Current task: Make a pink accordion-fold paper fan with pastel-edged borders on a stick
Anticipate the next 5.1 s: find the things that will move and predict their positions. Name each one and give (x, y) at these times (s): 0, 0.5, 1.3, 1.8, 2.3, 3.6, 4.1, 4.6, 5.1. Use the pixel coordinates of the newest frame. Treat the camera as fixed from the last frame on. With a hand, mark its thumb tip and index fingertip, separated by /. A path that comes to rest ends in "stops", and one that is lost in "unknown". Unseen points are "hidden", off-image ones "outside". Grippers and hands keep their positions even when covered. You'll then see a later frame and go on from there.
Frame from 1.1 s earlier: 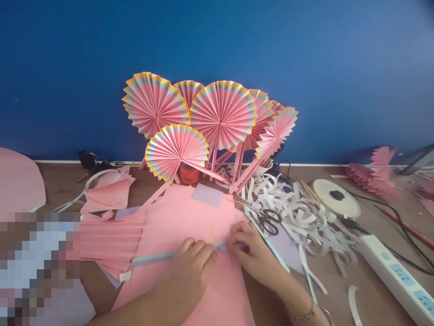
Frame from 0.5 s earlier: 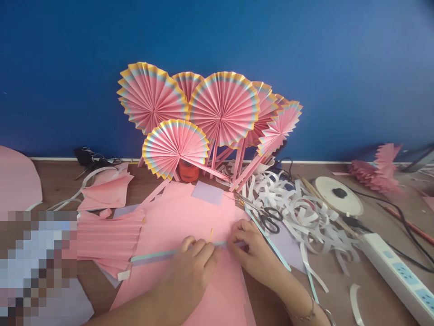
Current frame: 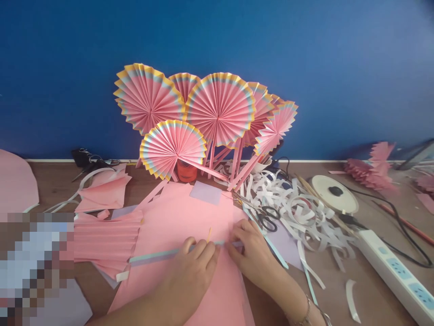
pink paper sheet with pastel border: (193, 293) (187, 295) (189, 287) (190, 262) (199, 271) outside stops
small white tape roll: hidden hidden hidden hidden hidden (242, 196) (220, 207) (217, 210) (217, 205)
left hand: (205, 266)/(218, 252) (212, 246)/(215, 240) (204, 225)/(204, 236) (148, 197)/(155, 196) (183, 287)/(203, 269) (202, 241)/(221, 214) (198, 225)/(209, 200) (197, 232)/(218, 225) (185, 214)/(194, 216)
right hand: (233, 241)/(235, 249) (232, 239)/(228, 244) (243, 216)/(237, 218) (230, 232)/(221, 214) unknown

